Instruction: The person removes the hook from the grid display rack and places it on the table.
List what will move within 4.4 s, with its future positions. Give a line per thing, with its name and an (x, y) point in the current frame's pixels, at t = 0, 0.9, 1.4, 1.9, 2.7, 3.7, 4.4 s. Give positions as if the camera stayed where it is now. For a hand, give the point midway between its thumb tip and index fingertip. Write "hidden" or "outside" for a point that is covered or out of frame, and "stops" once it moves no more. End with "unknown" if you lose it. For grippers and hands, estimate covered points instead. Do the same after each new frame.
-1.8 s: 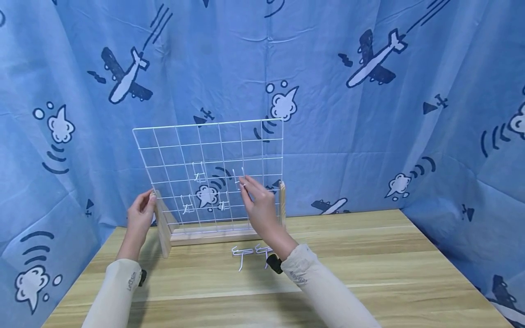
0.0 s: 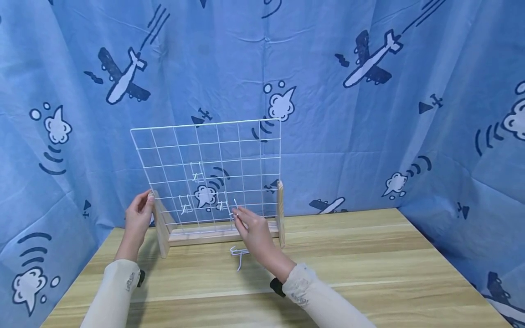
white wire hook: (233, 210) (226, 218) (220, 224) (217, 230) (215, 239) (218, 249) (217, 249)
right hand: (242, 214) (236, 221) (230, 227) (224, 232) (224, 242) (232, 252) (230, 254)

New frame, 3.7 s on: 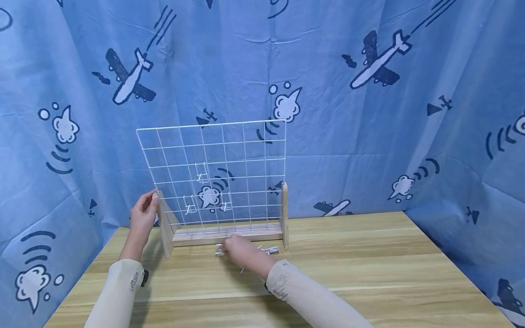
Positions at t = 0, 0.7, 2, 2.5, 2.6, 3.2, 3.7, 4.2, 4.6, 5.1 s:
right hand: (236, 253) (234, 256) (232, 270) (232, 270) (232, 269) (229, 248) (234, 228) (233, 217) (234, 209) (233, 206)

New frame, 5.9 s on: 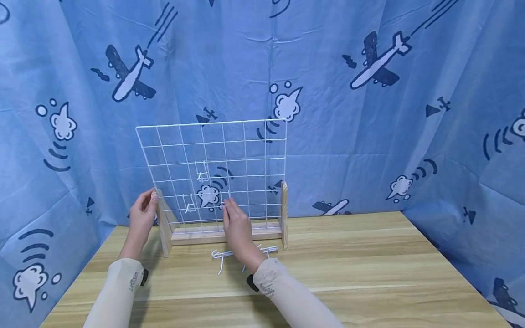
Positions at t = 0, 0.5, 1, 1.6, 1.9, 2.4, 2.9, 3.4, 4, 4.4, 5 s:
white wire hook: (226, 200) (225, 198) (224, 196) (225, 196) (229, 197) (236, 199) (247, 202) (257, 207) (267, 219) (266, 230) (268, 244)
right hand: (233, 204) (231, 202) (231, 201) (233, 201) (238, 201) (246, 204) (258, 208) (268, 212) (278, 224) (278, 236) (279, 251)

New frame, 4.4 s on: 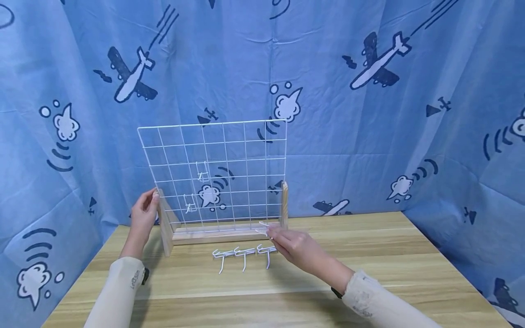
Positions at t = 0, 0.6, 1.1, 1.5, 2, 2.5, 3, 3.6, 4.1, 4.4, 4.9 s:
white wire hook: (267, 230) (265, 247) (265, 258) (263, 263) (263, 267) (259, 270) (259, 271) (261, 272) (265, 281) stops
right hand: (278, 236) (279, 250) (278, 259) (278, 265) (279, 270) (279, 274) (275, 279) (275, 284) (270, 268) (264, 258) (244, 234)

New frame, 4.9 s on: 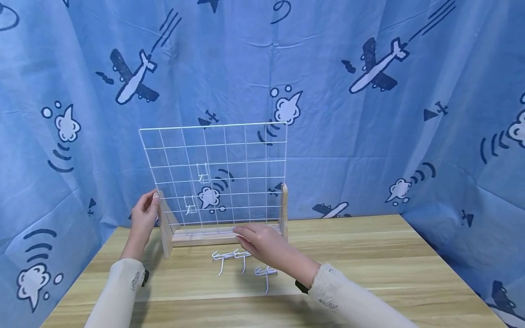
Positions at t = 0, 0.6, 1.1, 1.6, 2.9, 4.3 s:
right hand: (244, 235) (224, 209) (217, 191) (212, 180) (209, 177) (206, 171)

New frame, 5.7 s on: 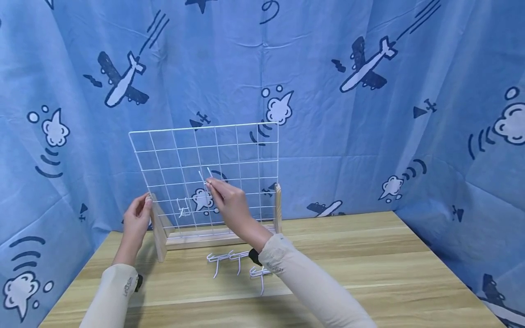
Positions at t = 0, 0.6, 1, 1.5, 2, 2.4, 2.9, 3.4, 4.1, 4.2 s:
white wire hook: (207, 180) (219, 186) (224, 192) (228, 206) (232, 215) (232, 224) (230, 239) (228, 252) (230, 263) (230, 265)
right hand: (216, 184) (230, 191) (234, 200) (239, 212) (243, 224) (243, 233) (242, 247) (240, 262) (244, 268) (245, 269)

